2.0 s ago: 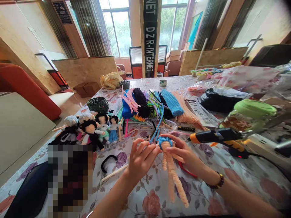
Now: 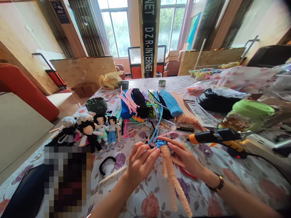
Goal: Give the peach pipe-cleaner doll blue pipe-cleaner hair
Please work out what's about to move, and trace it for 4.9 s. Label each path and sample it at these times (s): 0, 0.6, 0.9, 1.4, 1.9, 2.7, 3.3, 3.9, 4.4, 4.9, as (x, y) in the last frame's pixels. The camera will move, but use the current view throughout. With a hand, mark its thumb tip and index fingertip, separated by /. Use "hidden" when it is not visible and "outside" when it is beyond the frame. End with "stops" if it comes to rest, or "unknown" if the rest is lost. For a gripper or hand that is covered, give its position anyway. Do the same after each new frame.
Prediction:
peach pipe-cleaner doll with blue hair: (168, 161) (173, 164) (173, 167) (174, 168) (170, 164) (168, 165) (167, 165) (167, 164) (166, 163) (165, 161)
left hand: (159, 153)/(161, 151) (155, 150)/(158, 148) (158, 151)/(160, 151) (160, 154)/(162, 155) (160, 152)/(161, 153) (155, 152)/(161, 155) (155, 140)/(161, 142) (156, 142)/(164, 145) (155, 143)/(160, 144) (154, 141)/(159, 142)
right hand: (168, 143)/(158, 138) (169, 143)/(160, 138) (167, 147)/(158, 142) (167, 148)/(158, 144) (167, 147)/(159, 141) (168, 149)/(163, 137) (168, 149)/(163, 140) (171, 143)/(164, 141) (172, 142)/(167, 140) (164, 153)/(161, 140)

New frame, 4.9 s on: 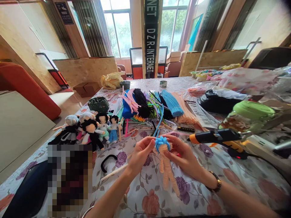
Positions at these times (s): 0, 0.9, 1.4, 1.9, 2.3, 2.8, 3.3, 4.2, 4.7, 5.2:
left hand: (156, 140)/(160, 141) (155, 146)/(156, 146) (157, 147)/(157, 147) (151, 143)/(151, 142) (155, 141)/(153, 140) (156, 144)/(150, 141) (156, 146)/(151, 144) (155, 141)/(151, 142) (156, 144)/(151, 144) (155, 143)/(151, 142)

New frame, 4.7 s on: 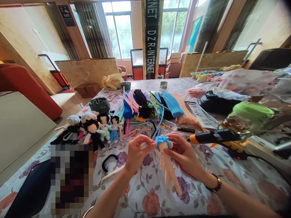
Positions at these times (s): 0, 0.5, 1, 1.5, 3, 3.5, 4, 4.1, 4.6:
peach pipe-cleaner doll with blue hair: (166, 158) (166, 158) (166, 159) (166, 159) (156, 153) (149, 166) (151, 165) stops
left hand: (157, 144)/(152, 144) (155, 142)/(152, 142) (157, 144)/(152, 143) (155, 143)/(159, 139) (164, 165)/(149, 138) (156, 160)/(154, 151) (158, 165)/(157, 153) (157, 164)/(155, 152) (157, 165)/(152, 152)
right hand: (166, 150)/(166, 138) (165, 150)/(165, 139) (165, 152)/(166, 140) (165, 153)/(167, 143) (155, 154)/(159, 141) (166, 143)/(160, 138) (160, 152)/(153, 140) (159, 152)/(153, 142) (161, 153)/(155, 147)

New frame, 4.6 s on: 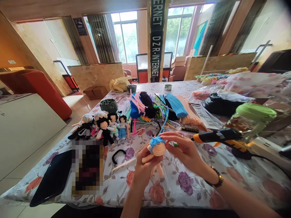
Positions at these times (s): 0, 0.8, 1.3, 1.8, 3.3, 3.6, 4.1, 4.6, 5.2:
peach pipe-cleaner doll with blue hair: (157, 155) (160, 146) (160, 144) (158, 143) (135, 137) (148, 140) (161, 138) (152, 130) (150, 131)
left hand: (163, 156)/(158, 146) (155, 150)/(158, 134) (154, 148)/(159, 134) (152, 147)/(155, 134) (141, 131)/(135, 126) (150, 132)/(148, 131) (159, 130)/(164, 131) (148, 122)/(155, 122) (145, 123)/(150, 123)
right hand: (166, 145)/(161, 140) (168, 146)/(163, 138) (167, 140)/(166, 142) (167, 137)/(168, 142) (180, 132)/(180, 135) (179, 132)/(178, 135) (179, 131)/(177, 133) (179, 131)/(176, 131) (176, 134)/(173, 129)

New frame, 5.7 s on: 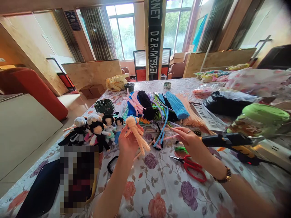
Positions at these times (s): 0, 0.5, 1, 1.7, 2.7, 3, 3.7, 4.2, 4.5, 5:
peach pipe-cleaner doll with blue hair: (135, 132) (138, 134) (144, 135) (155, 139) (164, 143) (163, 143) (162, 147) (159, 151) stops
short blue pipe cleaner: (162, 139) (162, 139) (163, 140) (180, 132) hidden hidden hidden hidden hidden hidden
left hand: (128, 125)/(135, 122) (130, 127)/(134, 124) (138, 129)/(143, 127) (148, 129)/(153, 129) (160, 140)/(158, 126) (161, 141)/(160, 129) (165, 144)/(157, 133) (167, 146)/(157, 136) (170, 152)/(158, 137) (169, 151)/(162, 134)
right hand: (178, 134)/(171, 130) (173, 140)/(169, 139) (163, 142)/(161, 145) (188, 134)/(191, 132) (173, 142)/(169, 141) (172, 142)/(169, 142) (172, 141)/(169, 142) (174, 141)/(171, 139) (174, 140)/(171, 140) (174, 140)/(171, 141)

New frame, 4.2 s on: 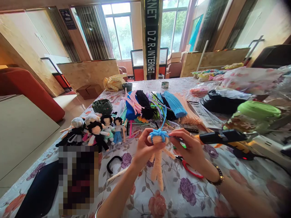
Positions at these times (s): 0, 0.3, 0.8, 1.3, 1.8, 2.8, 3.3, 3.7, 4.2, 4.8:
left hand: (166, 144)/(156, 134) (169, 150)/(157, 136) (168, 149)/(160, 133) (165, 139)/(159, 134) (164, 139)/(160, 135) (165, 138)/(162, 134) (168, 145)/(164, 128) (169, 144)/(165, 128) (171, 146)/(160, 139) (170, 144)/(161, 138)
right hand: (172, 139)/(169, 137) (172, 138)/(170, 138) (172, 138)/(170, 139) (172, 143)/(168, 142) (168, 140)/(167, 141) (167, 137)/(165, 139) stops

